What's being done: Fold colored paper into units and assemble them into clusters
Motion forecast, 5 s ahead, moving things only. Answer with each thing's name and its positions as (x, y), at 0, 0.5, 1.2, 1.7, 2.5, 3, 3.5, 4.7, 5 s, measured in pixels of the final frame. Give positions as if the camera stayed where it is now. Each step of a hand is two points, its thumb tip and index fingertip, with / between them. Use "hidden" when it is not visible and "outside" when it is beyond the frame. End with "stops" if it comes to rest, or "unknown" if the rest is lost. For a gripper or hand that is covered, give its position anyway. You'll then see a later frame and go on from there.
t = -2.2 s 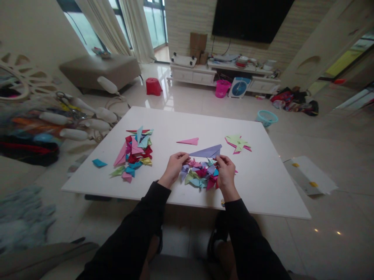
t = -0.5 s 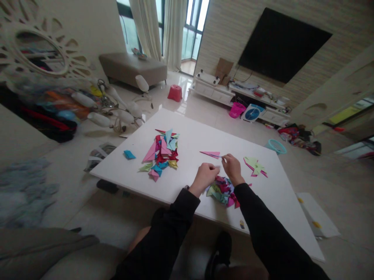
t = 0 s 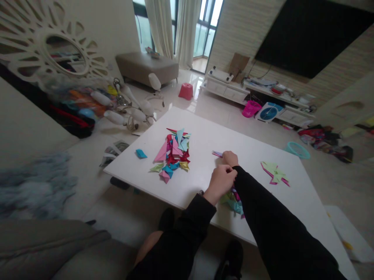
light blue folded paper plane: (184, 145) (184, 145) (240, 162) (244, 179) (243, 175) (242, 174) (243, 175) (251, 172) (249, 172)
left hand: (235, 173)/(237, 178) (230, 160)/(231, 168) (232, 161)/(233, 170) (255, 196)/(253, 179) (248, 184)/(251, 182) (252, 182)/(250, 186) (253, 183)/(249, 187) (264, 188)/(254, 181) (261, 182)/(252, 179)
right hand: (225, 155)/(224, 156) (189, 156)/(187, 154) (250, 171)/(249, 169) (265, 188)/(265, 187) (273, 186)/(274, 186) (262, 186)/(263, 179) (260, 188)/(259, 186) (262, 184)/(262, 184) (263, 184)/(263, 185)

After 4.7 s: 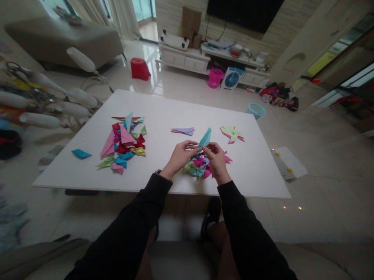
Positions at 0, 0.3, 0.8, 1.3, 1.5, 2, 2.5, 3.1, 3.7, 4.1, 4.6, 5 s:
light blue folded paper plane: (205, 139) (204, 139) (205, 140) (203, 139) (201, 138) (207, 140) (207, 139) (211, 141) (199, 147) (182, 129) (171, 130) (184, 131)
left hand: (202, 149)/(198, 146) (200, 144)/(197, 144) (201, 148)/(196, 145) (197, 145)/(192, 144) (196, 144)/(190, 144) (201, 149)/(197, 147) (200, 153)/(198, 149) (199, 156)/(200, 151) (189, 157)/(190, 152) (175, 148)/(176, 145) (169, 140)/(170, 138) (159, 137)/(161, 133)
right hand: (202, 146)/(206, 146) (205, 146)/(208, 147) (205, 146)/(208, 148) (206, 146)/(209, 148) (207, 147)/(209, 148) (206, 147)/(208, 148) (207, 145)/(207, 150) (212, 144)/(215, 147) (200, 153)/(196, 153) (190, 129)/(188, 131) (167, 131)/(167, 132) (125, 150)/(124, 147)

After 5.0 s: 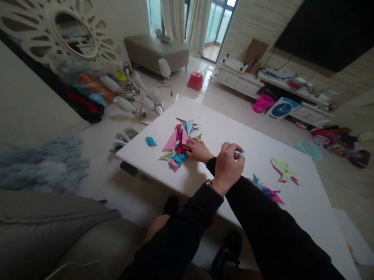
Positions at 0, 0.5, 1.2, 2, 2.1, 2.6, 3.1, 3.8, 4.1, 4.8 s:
pink folded paper plane: (185, 138) (221, 138) (266, 178) (272, 176) (271, 173) (274, 174) (264, 172) (268, 177) (271, 177) (277, 173)
left hand: (238, 156)/(243, 154) (237, 152)/(242, 149) (256, 177)/(260, 178) (271, 187)/(268, 179) (274, 185)/(267, 178) (279, 185)/(269, 178) (269, 178)/(263, 174) (273, 183)/(266, 180) (269, 186)/(263, 177) (276, 190)/(269, 181)
right hand: (186, 151)/(184, 147) (229, 149)/(227, 145) (283, 183)/(281, 182) (283, 183)/(280, 186) (280, 183)/(277, 183) (278, 183)/(276, 183) (276, 184)/(276, 184) (274, 182)/(273, 185) (277, 182)/(275, 187) (276, 182)/(273, 184)

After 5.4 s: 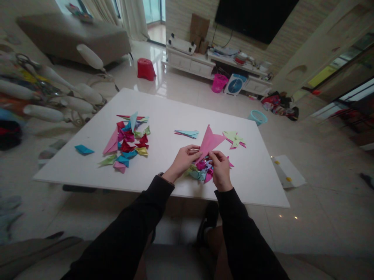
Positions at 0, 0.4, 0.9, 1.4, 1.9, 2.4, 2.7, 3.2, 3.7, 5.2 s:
pink folded paper plane: (209, 143) (207, 142) (209, 145) (217, 150) (222, 150) (234, 149) (236, 154) (232, 155) (229, 158) (215, 162)
left hand: (205, 153)/(202, 150) (205, 153)/(202, 151) (206, 153)/(205, 155) (203, 157)/(201, 153) (195, 157)/(192, 149) (193, 153)/(190, 143) (194, 155)/(192, 146) (192, 154)/(190, 145) (194, 156)/(192, 150) (203, 160)/(201, 159)
right hand: (209, 151)/(209, 154) (208, 152)/(209, 154) (207, 152)/(209, 153) (214, 152)/(215, 154) (218, 150)/(219, 153) (230, 148)/(228, 151) (224, 149)/(222, 153) (220, 150)/(219, 154) (218, 151)/(217, 152) (215, 152)/(212, 155)

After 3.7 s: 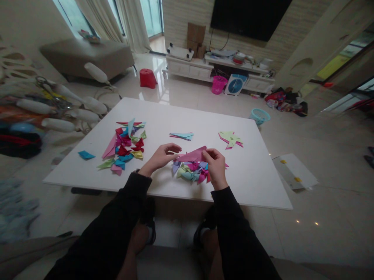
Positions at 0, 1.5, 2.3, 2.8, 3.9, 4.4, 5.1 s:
pink folded paper plane: (195, 156) (189, 159) (190, 158) (192, 156) (184, 135) stops
light blue folded paper plane: (130, 126) (130, 126) (130, 126) (130, 126) (130, 126) (130, 126) (196, 134)
left hand: (181, 156)/(181, 151) (189, 160)/(189, 160) (189, 161)/(189, 161) (184, 157)/(182, 157) (173, 135)/(170, 132) unknown
right hand: (203, 151)/(203, 152) (200, 151)/(198, 155) (197, 152)/(196, 157) (201, 150)/(201, 154) (203, 146)/(203, 148) (196, 148)/(197, 149) (198, 144)/(193, 147)

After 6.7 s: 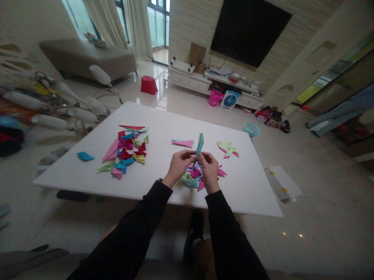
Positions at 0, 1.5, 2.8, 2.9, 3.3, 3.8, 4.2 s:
light blue folded paper plane: (199, 146) hidden (185, 143) stops
long pink folded paper plane: (112, 151) (112, 151) (112, 151) (112, 151) (113, 149) (166, 142) (200, 159)
left hand: (199, 157)/(197, 154) (178, 160)/(181, 162) (129, 154)/(117, 154) (129, 153)/(117, 154) (129, 153)/(118, 154) (162, 146)/(160, 143) (193, 163)/(185, 161)

